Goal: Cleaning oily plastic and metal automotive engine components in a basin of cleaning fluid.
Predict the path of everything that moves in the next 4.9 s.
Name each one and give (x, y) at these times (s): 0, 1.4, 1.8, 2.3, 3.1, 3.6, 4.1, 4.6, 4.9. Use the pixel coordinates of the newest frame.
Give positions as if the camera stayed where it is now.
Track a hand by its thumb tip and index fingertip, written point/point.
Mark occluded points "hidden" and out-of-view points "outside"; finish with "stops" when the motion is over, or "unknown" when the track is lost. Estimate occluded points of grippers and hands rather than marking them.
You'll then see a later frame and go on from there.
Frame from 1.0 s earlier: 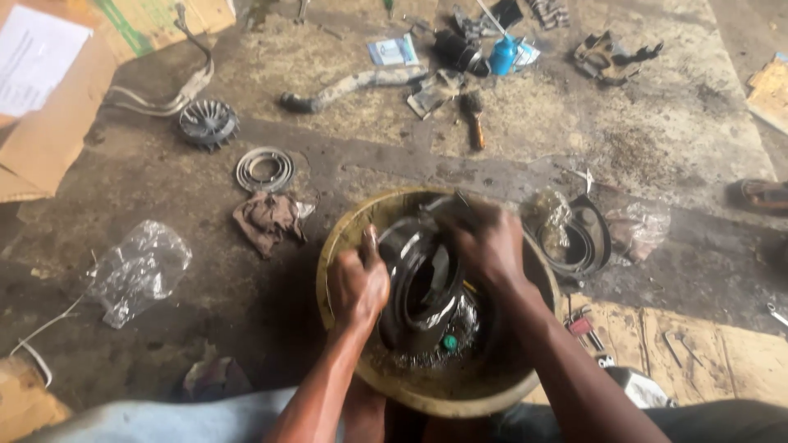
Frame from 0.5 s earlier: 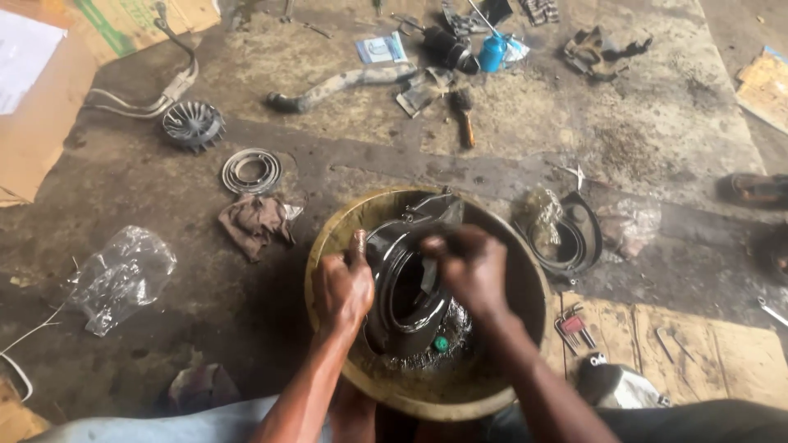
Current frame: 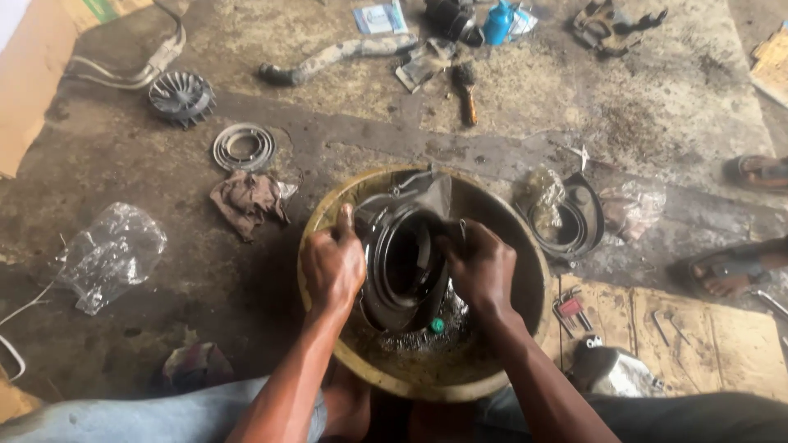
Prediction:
black engine fan housing: (404, 258) (378, 266) (394, 235) (396, 239) (418, 219) (415, 208) (414, 214) (423, 212) (425, 217)
small dark scrubbing brush: (451, 234) (492, 244) (469, 248) (482, 238) (447, 250) (418, 259) (428, 261) (428, 262) (438, 246)
left hand: (346, 208)/(352, 260) (321, 202)/(328, 213) (354, 223)/(350, 199) (358, 194)/(352, 207) (407, 211)/(411, 220) (403, 202)/(408, 234) (411, 211)/(406, 245) (412, 209)/(404, 247) (413, 210)/(412, 244)
right hand: (443, 246)/(447, 234) (493, 246)/(496, 254) (460, 252)/(461, 254) (481, 244)/(478, 246) (460, 234)/(460, 233) (422, 272)/(419, 259) (427, 285)/(418, 265) (423, 279)/(421, 266) (431, 255)/(428, 247)

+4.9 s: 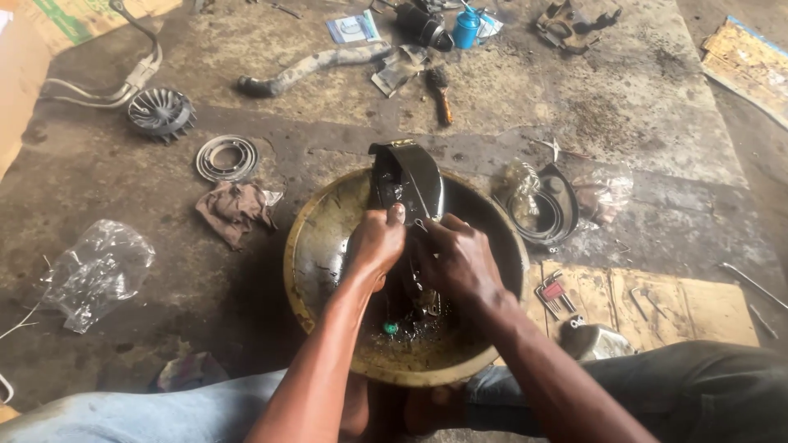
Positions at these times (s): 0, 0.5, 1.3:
small dark scrubbing brush: (424, 236) (450, 226) (432, 264)
left hand: (397, 206)/(399, 238) (392, 222)/(398, 239) (368, 222)/(373, 242)
right hand: (417, 245)/(415, 239) (438, 240)/(438, 234) (423, 256)/(442, 266)

